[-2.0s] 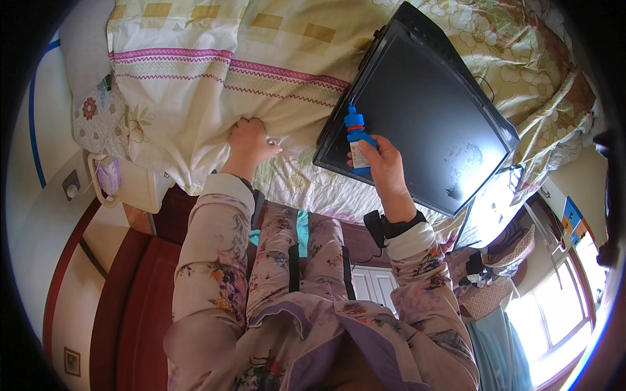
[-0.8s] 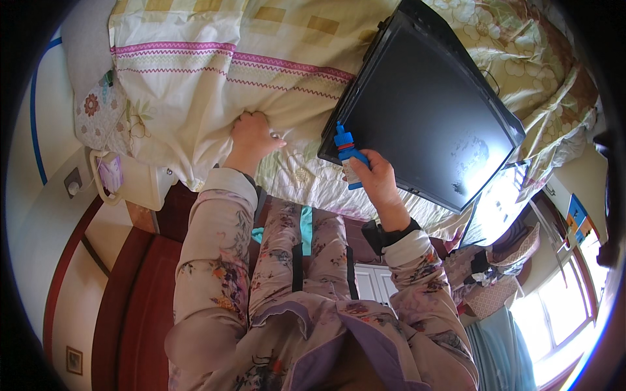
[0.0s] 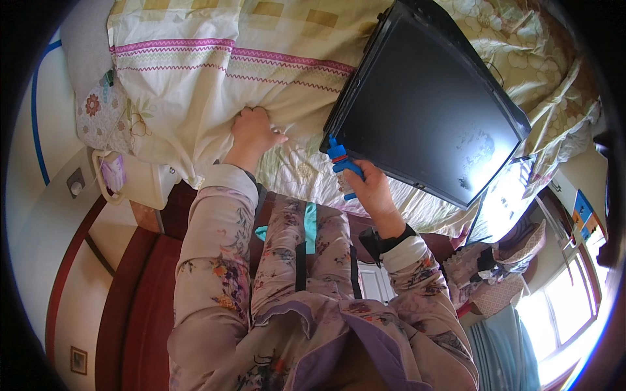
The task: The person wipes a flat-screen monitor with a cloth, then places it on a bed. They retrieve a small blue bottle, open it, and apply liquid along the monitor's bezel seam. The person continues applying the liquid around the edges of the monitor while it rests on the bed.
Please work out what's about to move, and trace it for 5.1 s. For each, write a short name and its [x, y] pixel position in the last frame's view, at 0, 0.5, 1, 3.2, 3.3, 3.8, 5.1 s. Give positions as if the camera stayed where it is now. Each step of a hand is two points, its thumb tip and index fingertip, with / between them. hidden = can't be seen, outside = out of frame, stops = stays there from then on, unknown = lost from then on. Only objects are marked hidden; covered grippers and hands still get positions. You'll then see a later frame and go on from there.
small blue squeeze bottle: [344, 170] [339, 178] [336, 180] [351, 187] [353, 187] [360, 191] [378, 199]
right hand: [346, 172]/[348, 167] [342, 181]/[344, 177] [339, 183]/[342, 178] [356, 192]/[358, 186] [358, 192]/[359, 187] [364, 196]/[366, 191] [382, 203]/[382, 199]

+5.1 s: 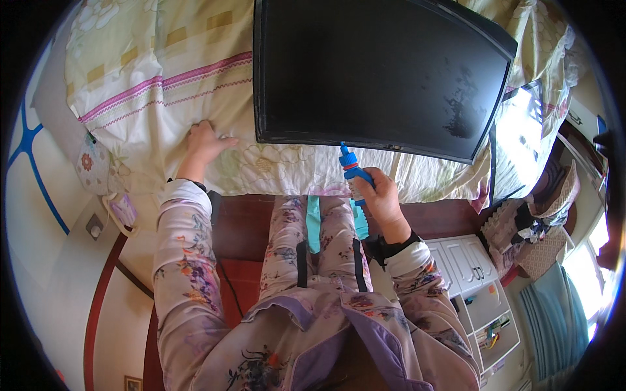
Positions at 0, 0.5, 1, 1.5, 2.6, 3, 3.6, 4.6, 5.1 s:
small blue squeeze bottle: [354, 175] [365, 177] [376, 177] [381, 178] [396, 176] [396, 175] [403, 176] [413, 176] [422, 177]
left hand: [234, 142]/[210, 129] [233, 142]/[208, 129] [231, 141]/[206, 129] [230, 140]/[205, 127] [351, 179]/[328, 157] [348, 178]/[324, 156] stops
right hand: [358, 179]/[361, 173] [369, 180]/[370, 176] [379, 180]/[380, 177] [385, 181]/[384, 178] [401, 181]/[399, 176] [402, 179]/[399, 175] [408, 180]/[405, 175] [417, 181]/[414, 176] [426, 182]/[421, 178]

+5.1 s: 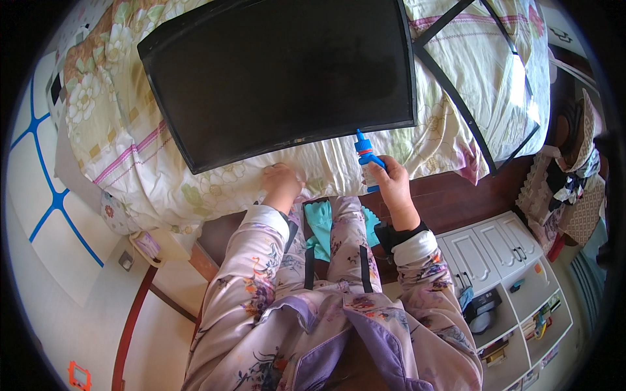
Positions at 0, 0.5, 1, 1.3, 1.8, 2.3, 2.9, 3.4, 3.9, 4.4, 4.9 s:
small blue squeeze bottle: [368, 161] [378, 159] [386, 158] [393, 157] [403, 155] [409, 154] [443, 159] [239, 84] [173, 87] [176, 84] [179, 81]
left hand: [302, 184]/[276, 168] [301, 185]/[276, 167] [300, 185]/[276, 168] [299, 184]/[274, 169] [299, 185]/[275, 169] [300, 184]/[274, 167] [221, 187]/[217, 191] [188, 144]/[173, 145] [193, 147]/[180, 144] stops
right hand: [371, 164]/[370, 162] [382, 163]/[380, 161] [389, 161]/[387, 159] [396, 159]/[393, 158] [407, 157]/[403, 156] [415, 156]/[410, 155] [450, 159]/[446, 148] [225, 83]/[252, 72] [168, 85]/[180, 82] unknown

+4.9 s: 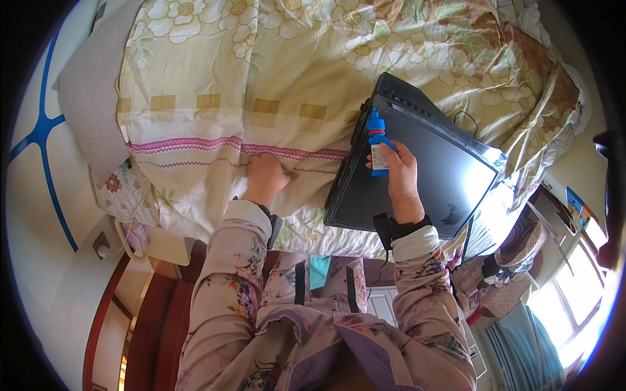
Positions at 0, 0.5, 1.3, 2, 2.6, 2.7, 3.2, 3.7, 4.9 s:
small blue squeeze bottle: [379, 144] [378, 148] [373, 160] [365, 179] [361, 191] [361, 193] [385, 188] [399, 151] [397, 146]
left hand: [294, 177]/[266, 160] [293, 177]/[265, 160] [293, 177]/[266, 158] [292, 176]/[266, 159] [292, 176]/[266, 157] [292, 175]/[265, 157] [293, 168]/[266, 147] [305, 154]/[276, 141] [300, 154]/[272, 144]
right hand: [383, 144]/[379, 141] [381, 149]/[377, 146] [376, 160]/[373, 159] [369, 180]/[368, 177] [364, 193]/[364, 189] [363, 195]/[363, 191] [387, 195]/[386, 184] [403, 154]/[399, 148] [402, 146]/[398, 144]

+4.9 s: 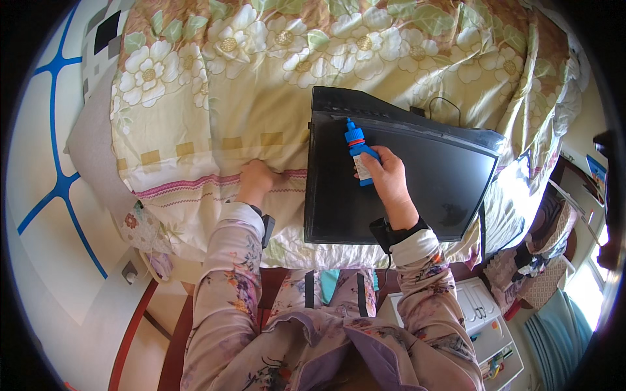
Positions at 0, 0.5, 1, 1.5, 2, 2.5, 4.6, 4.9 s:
small blue squeeze bottle: [360, 154] [372, 156] [384, 157] [391, 158] [398, 161] [441, 171] [462, 171] [465, 171]
left hand: [283, 176]/[258, 171] [283, 176]/[258, 173] [284, 177]/[260, 173] [284, 178]/[260, 173] [284, 177]/[260, 170] [274, 175]/[248, 169] [269, 174]/[248, 169] [264, 175]/[245, 168]
right hand: [363, 154]/[363, 151] [374, 156]/[373, 153] [388, 157]/[385, 156] [394, 157]/[391, 157] [403, 160]/[399, 159] [446, 169]/[440, 167] [467, 171]/[461, 168] [470, 172]/[463, 169]

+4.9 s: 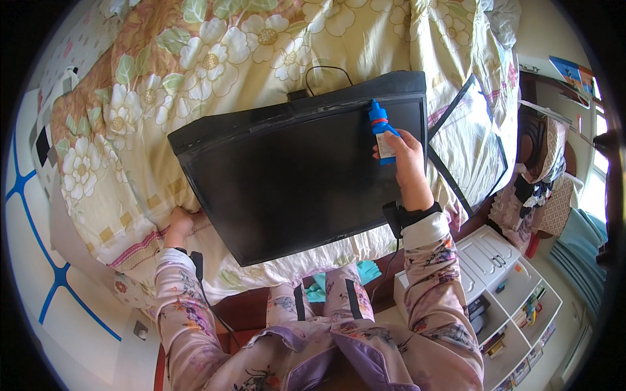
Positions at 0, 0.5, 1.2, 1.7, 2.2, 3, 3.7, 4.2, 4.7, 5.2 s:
small blue squeeze bottle: [383, 134] [394, 132] [407, 129] [414, 127] [423, 127] [462, 170] [435, 133] [429, 129] [429, 130] [433, 136]
left hand: [202, 213]/[187, 212] [201, 214]/[186, 211] [199, 215]/[184, 214] [202, 215]/[185, 211] [192, 213]/[184, 212] [193, 251]/[192, 259] [328, 243]/[296, 233] stops
right hand: [388, 132]/[383, 131] [399, 129]/[393, 129] [413, 126]/[407, 125] [419, 125]/[413, 125] [429, 124]/[422, 125] [469, 173]/[460, 166] [440, 132]/[431, 128] [434, 127]/[424, 123] [434, 128]/[425, 124] [437, 135]/[428, 130]

